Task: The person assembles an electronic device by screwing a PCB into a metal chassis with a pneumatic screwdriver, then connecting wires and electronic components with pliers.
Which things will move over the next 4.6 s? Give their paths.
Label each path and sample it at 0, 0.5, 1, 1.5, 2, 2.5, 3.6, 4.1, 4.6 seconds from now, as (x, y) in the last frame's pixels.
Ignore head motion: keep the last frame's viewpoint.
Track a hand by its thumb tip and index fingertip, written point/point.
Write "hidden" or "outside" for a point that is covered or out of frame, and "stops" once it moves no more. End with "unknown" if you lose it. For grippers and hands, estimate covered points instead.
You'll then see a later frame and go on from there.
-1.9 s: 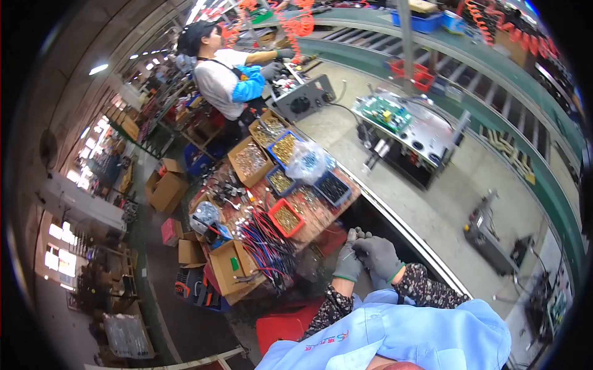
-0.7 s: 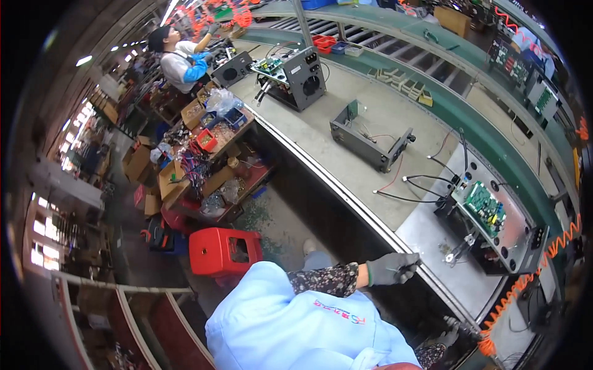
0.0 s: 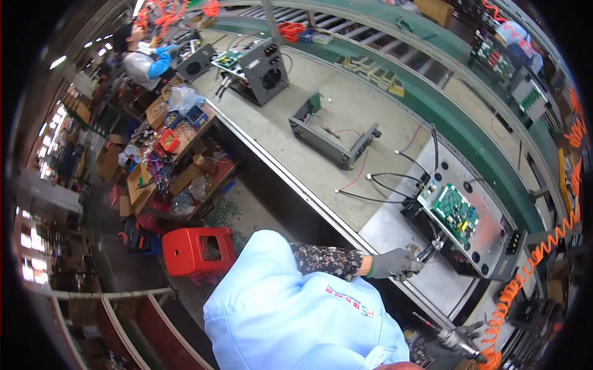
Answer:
pneumatic screwdriver with orange coiled hose: (459, 342) (477, 323) (498, 322) (502, 325) (488, 302) (491, 298) (500, 313) (506, 317) (510, 320)
left hand: (420, 266)/(414, 274) (447, 263)/(445, 268) (463, 276)/(457, 280) (466, 288)/(458, 296) (455, 258)/(445, 270) (446, 264)/(443, 269) (468, 270)/(467, 275) (473, 269)/(470, 273) (472, 270)/(473, 274)
right hand: (470, 323)/(480, 312) (487, 328)/(492, 320) (499, 323)/(510, 316) (502, 330)/(506, 328) (492, 302)/(494, 296) (496, 297)/(498, 293) (507, 315)/(511, 308) (506, 316)/(516, 312) (505, 323)/(511, 323)

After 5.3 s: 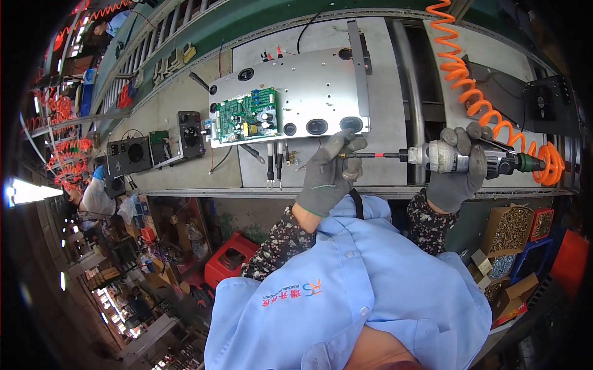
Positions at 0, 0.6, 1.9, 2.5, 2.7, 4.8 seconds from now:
pneumatic screwdriver with orange coiled hose: (464, 158) (465, 82) (448, 71) (454, 72) (457, 61) (490, 115)
left hand: (337, 139)/(353, 132) (318, 72)/(323, 69) (343, 86)/(338, 79) (345, 86)/(342, 67) (340, 90)/(337, 74) (293, 77)/(303, 91)
right hand: (475, 154)/(486, 135) (476, 79)/(472, 71) (451, 61)/(446, 52) (456, 62)/(463, 55) (451, 52)/(453, 41) (520, 111)/(503, 89)

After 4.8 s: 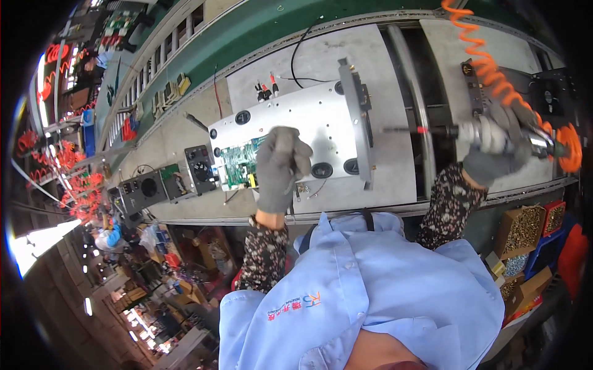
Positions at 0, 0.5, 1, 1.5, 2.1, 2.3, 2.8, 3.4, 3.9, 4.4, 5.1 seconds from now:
pneumatic screwdriver with orange coiled hose: (496, 138) (409, 299) (352, 318) (306, 337) (375, 145) (354, 145) (338, 150) (351, 137) (329, 151) (310, 271) (311, 297)
left hand: (286, 130)/(300, 137) (327, 209)/(336, 204) (312, 213)/(323, 207) (328, 213)/(334, 220) (311, 165)/(321, 163) (318, 163)/(323, 161) (320, 162)/(322, 162) (331, 188)/(332, 181) (306, 183)/(317, 182) (283, 207)/(288, 200) (311, 228)/(317, 221)
right hand: (528, 135)/(510, 104) (395, 299)/(423, 296) (341, 315)/(365, 316) (269, 281)/(271, 274) (344, 141)/(340, 100) (324, 148)/(318, 122) (311, 158)/(302, 137) (317, 135)/(314, 116) (301, 147)/(295, 124) (302, 276)/(291, 261) (324, 301)/(298, 301)

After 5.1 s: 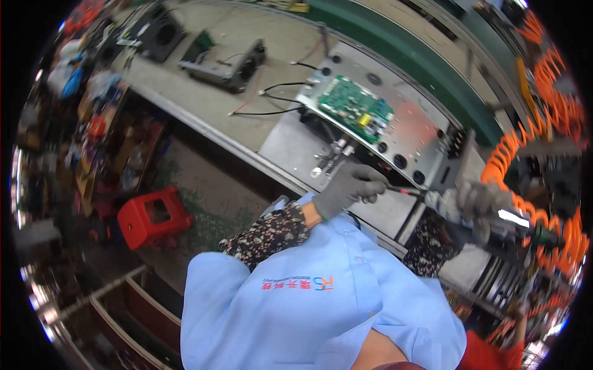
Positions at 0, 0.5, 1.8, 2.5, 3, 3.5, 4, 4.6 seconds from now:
pneumatic screwdriver with orange coiled hose: (482, 215) (469, 138) (459, 127) (458, 122) (459, 126) (463, 136) (457, 137) (499, 161)
bunch of small brass screws: (322, 154) (322, 154) (322, 154) (322, 154) (322, 154) (325, 159) (328, 157) (350, 155)
left hand: (382, 192)/(384, 191) (355, 184)/(356, 177) (301, 179)/(302, 175) (326, 162)/(332, 154) (323, 158)/(326, 155) (324, 160)/(328, 157) (322, 157)/(325, 155) (294, 144)/(298, 139)
right hand: (479, 225)/(496, 205) (447, 124)/(455, 115) (439, 117)/(444, 105) (437, 111)/(443, 103) (440, 113)/(447, 103) (443, 123)/(453, 115) (436, 123)/(445, 116) (491, 140)/(500, 130)

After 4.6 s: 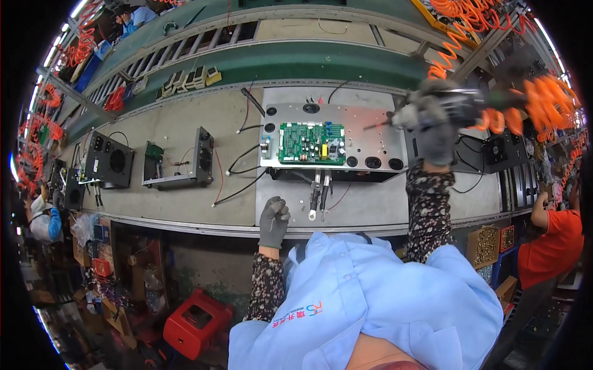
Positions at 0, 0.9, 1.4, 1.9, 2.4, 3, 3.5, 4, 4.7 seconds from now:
pneumatic screwdriver with orange coiled hose: (445, 110) (475, 182) (469, 176) (469, 178) (438, 168) (447, 159) (467, 156) (451, 93) (442, 93)
bunch of small brass screws: (326, 189) (382, 159) (369, 167) hidden hidden hidden hidden hidden hidden
left hand: (277, 205)/(277, 199) (361, 153)/(373, 152) (349, 161)/(365, 162) (350, 174)/(358, 180) (325, 187)/(334, 193) (315, 219)/(314, 227) (327, 212)/(320, 212) (293, 238)/(291, 237) (352, 103)/(356, 110)
right hand: (428, 99)/(429, 83) (463, 184)/(477, 163) (460, 177)/(473, 157) (456, 186)/(465, 174) (439, 183)/(446, 165) (450, 157)/(458, 128) (470, 150)/(477, 127) (441, 82)/(440, 73) (430, 89)/(436, 80)

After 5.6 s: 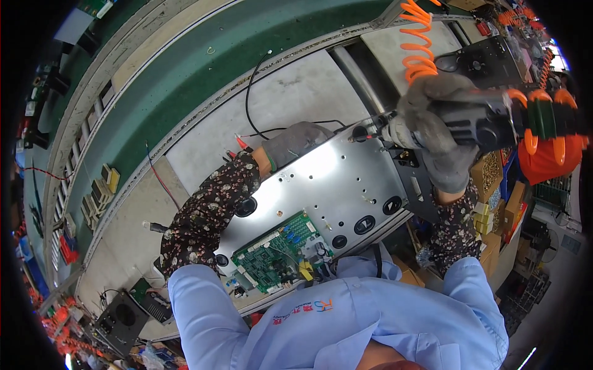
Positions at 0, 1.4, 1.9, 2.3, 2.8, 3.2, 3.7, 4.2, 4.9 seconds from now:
pneumatic screwdriver with orange coiled hose: (454, 122) (439, 128) (437, 131) (424, 108) (424, 96) (420, 101) (422, 113) (422, 112) (422, 123)
left hand: (324, 149)/(333, 147) (343, 136)/(349, 141) (337, 130)/(344, 131) (340, 137)/(343, 134) (344, 135)/(351, 140) (339, 131)/(345, 133) (342, 130)/(346, 138) (345, 131)/(351, 138) (340, 134)/(340, 136)
right hand: (425, 120)/(432, 81) (385, 126)/(380, 114) (376, 127)/(377, 107) (369, 117)/(365, 94) (368, 110)/(368, 87) (366, 118)/(366, 96) (363, 120)/(361, 103) (364, 123)/(364, 99) (365, 131)/(363, 113)

